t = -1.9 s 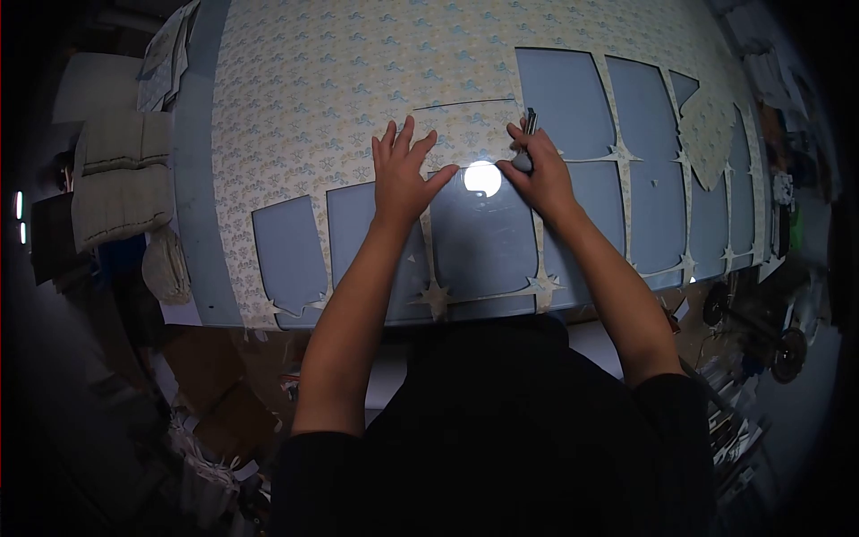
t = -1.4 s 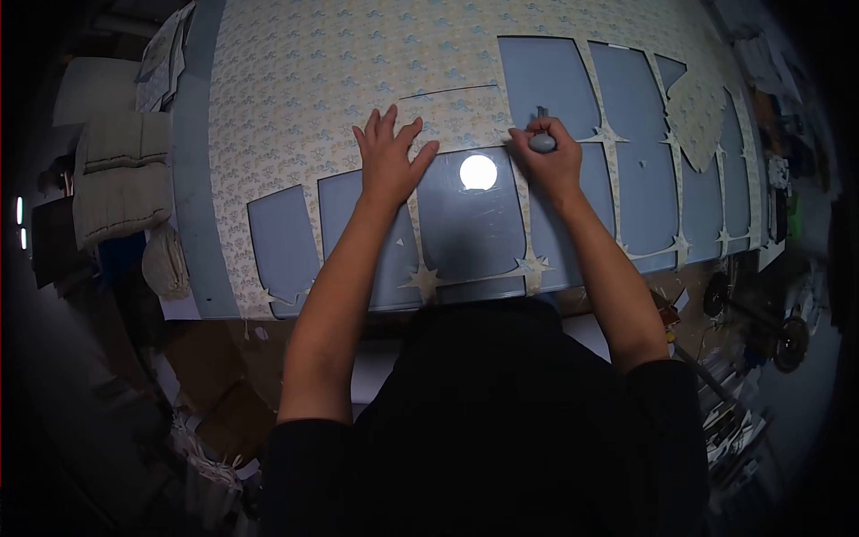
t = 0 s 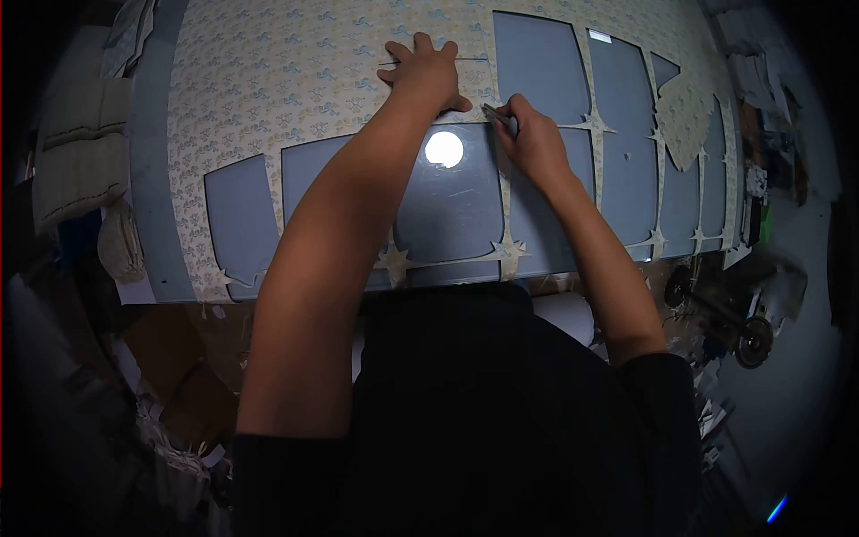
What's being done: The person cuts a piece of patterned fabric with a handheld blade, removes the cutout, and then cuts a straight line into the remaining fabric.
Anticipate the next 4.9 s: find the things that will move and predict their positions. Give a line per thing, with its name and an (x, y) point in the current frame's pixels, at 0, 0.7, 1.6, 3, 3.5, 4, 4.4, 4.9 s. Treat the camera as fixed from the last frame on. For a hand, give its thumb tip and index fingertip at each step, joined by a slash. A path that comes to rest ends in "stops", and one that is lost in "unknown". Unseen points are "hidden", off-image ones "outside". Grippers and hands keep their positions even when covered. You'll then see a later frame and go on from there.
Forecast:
grey utility knife: (502, 119) (512, 105) (513, 108) (508, 113) (495, 32) (488, 13) (500, 4) outside
left hand: (464, 105)/(449, 51) (459, 109)/(445, 43) (457, 107)/(447, 40) (474, 88)/(459, 27) (473, 90)/(459, 30) (470, 93)/(456, 32) stops
right hand: (496, 122)/(507, 115) (511, 113)/(510, 99) (510, 116)/(510, 106) (499, 111)/(515, 109) (487, 35)/(500, 28) (480, 15)/(491, 12) (496, 7)/outside (442, 2)/outside

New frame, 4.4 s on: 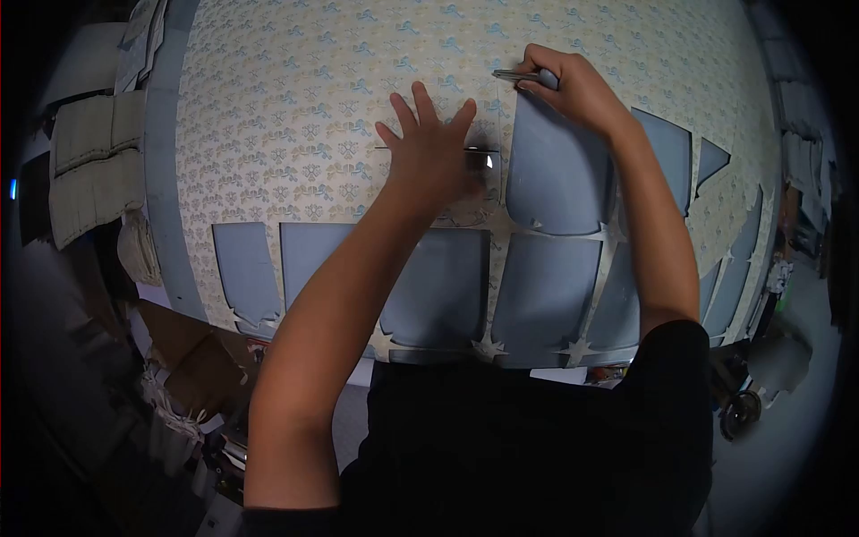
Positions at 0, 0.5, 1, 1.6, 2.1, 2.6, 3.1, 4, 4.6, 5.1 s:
grey utility knife: (528, 77) (430, 57) (402, 63) (515, 198) (510, 217) (501, 228) (486, 237) (423, 236) (394, 228) (388, 224)
left hand: (469, 190)/(467, 106) (470, 187)/(470, 105) (471, 187)/(470, 104) (469, 190)/(436, 126) (445, 205)/(434, 122) (445, 201)/(434, 122) (447, 205)/(437, 123) (384, 188)/(430, 128) (394, 183)/(435, 131) (399, 180)/(438, 132)
right hand: (522, 81)/(529, 68) (456, 67)/(458, 54) (398, 74)/(398, 60) (515, 206)/(510, 197) (527, 224)/(502, 219) (512, 227)/(504, 225) (487, 236)/(489, 230) (433, 246)/(428, 239) (391, 237)/(394, 221) (378, 225)/(386, 210)

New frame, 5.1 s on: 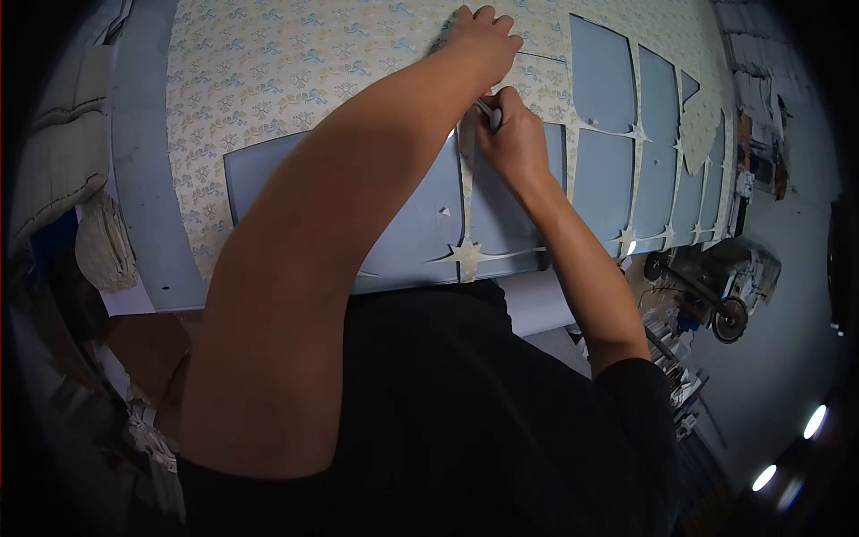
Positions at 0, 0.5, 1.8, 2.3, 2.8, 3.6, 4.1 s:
grey utility knife: (490, 113) (510, 98) (501, 85) (496, 88) (505, 99) (485, 115) (477, 99)
left hand: (472, 84)/(511, 43) (465, 77)/(502, 45) (450, 76)/(488, 36) (440, 86)/(479, 44) (454, 76)/(505, 38) (469, 79)/(494, 33) (480, 74)/(488, 43)
right hand: (476, 116)/(490, 98) (508, 103)/(515, 92) (502, 93)/(490, 90) (495, 92)/(478, 96) (506, 111)/(499, 101) (476, 117)/(490, 112) (467, 100)/(483, 98)

